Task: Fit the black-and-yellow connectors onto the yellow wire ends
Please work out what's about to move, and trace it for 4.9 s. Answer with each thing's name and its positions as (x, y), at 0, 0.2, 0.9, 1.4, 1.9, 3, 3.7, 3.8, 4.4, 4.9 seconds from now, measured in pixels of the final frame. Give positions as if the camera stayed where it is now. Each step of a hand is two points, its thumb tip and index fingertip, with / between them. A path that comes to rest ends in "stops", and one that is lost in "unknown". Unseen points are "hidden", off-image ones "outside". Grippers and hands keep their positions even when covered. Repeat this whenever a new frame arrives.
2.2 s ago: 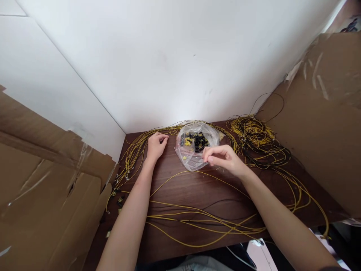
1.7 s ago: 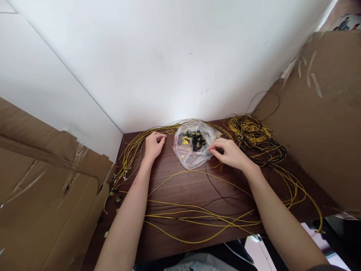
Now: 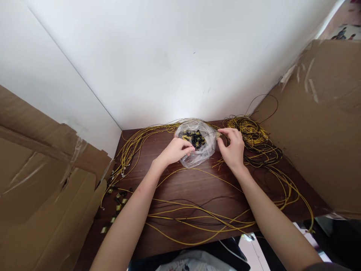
thin black wire: (210, 143) (205, 149) (201, 147) (204, 144) (205, 145) (204, 146) stops
left hand: (195, 150)/(192, 157) (201, 153)/(196, 160) (197, 150)/(198, 151) (198, 151)/(200, 146) (197, 152)/(200, 145) (198, 151)/(199, 146) (198, 150)/(198, 149) (197, 150)/(198, 148) (196, 148)/(198, 145) (194, 147)/(197, 144)
right hand: (221, 138)/(218, 132) (212, 145)/(204, 139) (208, 146)/(202, 146) (208, 144)/(206, 145) (208, 145)/(206, 145) (207, 147)/(204, 148) stops

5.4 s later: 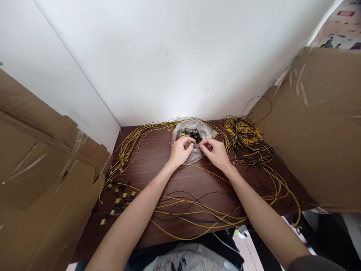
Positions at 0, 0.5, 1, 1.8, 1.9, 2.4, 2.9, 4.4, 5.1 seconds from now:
small black connector: (194, 143) (193, 144) (194, 153) (196, 155) (196, 155) (197, 148) (194, 143) (196, 146) (196, 145)
left hand: (193, 145)/(195, 142) (189, 143)/(195, 142) (192, 143)/(195, 145) (197, 156)/(201, 156) (197, 156)/(200, 157) (197, 150)/(197, 149) (195, 144)/(193, 142) (197, 148)/(196, 145) (197, 148)/(195, 144)

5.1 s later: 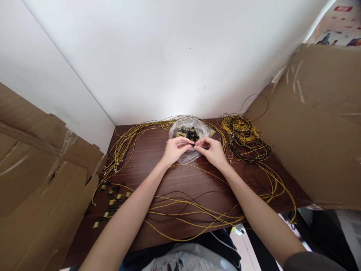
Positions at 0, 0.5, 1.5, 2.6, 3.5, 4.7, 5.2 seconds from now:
left hand: (193, 147)/(192, 143) (193, 147)/(191, 144) (193, 146)/(190, 143) (194, 147)/(192, 144) (193, 144)/(191, 143) (190, 141)/(190, 141) (190, 140)/(191, 140)

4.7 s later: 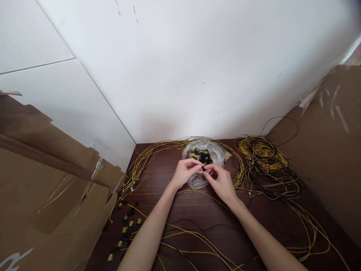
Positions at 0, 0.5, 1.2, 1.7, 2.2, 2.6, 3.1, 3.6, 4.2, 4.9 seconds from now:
right hand: (205, 172)/(203, 170) (205, 172)/(203, 169) (205, 172)/(203, 169) (207, 171)/(205, 169) (208, 170)/(207, 168) (211, 169)/(208, 167) (211, 169)/(209, 171) (210, 170)/(208, 171) (210, 170)/(208, 171) (210, 170)/(209, 165)

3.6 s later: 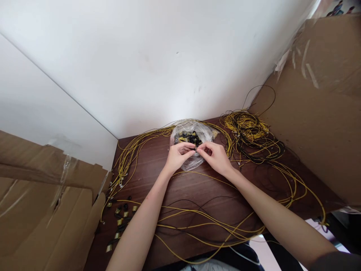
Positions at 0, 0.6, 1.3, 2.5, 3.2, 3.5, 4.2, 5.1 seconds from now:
thin black wire: (197, 149) (197, 149) (198, 148) (206, 146) (203, 148) (198, 147) hidden hidden
left hand: (196, 152)/(196, 147) (197, 152)/(196, 149) (196, 152)/(195, 149) (196, 152)/(195, 149) (196, 151)/(195, 148) (189, 148)/(193, 142) (212, 173)/(208, 162) unknown
right hand: (199, 150)/(197, 152) (199, 150)/(197, 152) (199, 149)/(197, 145) (215, 138)/(217, 135) (207, 142)/(207, 142) (203, 149)/(198, 149) (174, 227)/(146, 220) unknown

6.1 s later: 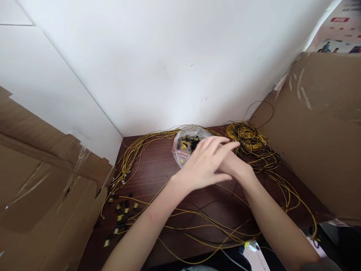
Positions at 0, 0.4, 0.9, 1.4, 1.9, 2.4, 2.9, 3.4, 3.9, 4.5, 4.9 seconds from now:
left hand: (228, 172)/(238, 146) (194, 155)/(196, 151) (193, 153)/(195, 150) (193, 151)/(194, 148) (194, 152)/(196, 149) (192, 151)/(194, 148) (193, 152)/(195, 152) (194, 152)/(194, 150) (194, 152)/(194, 152) stops

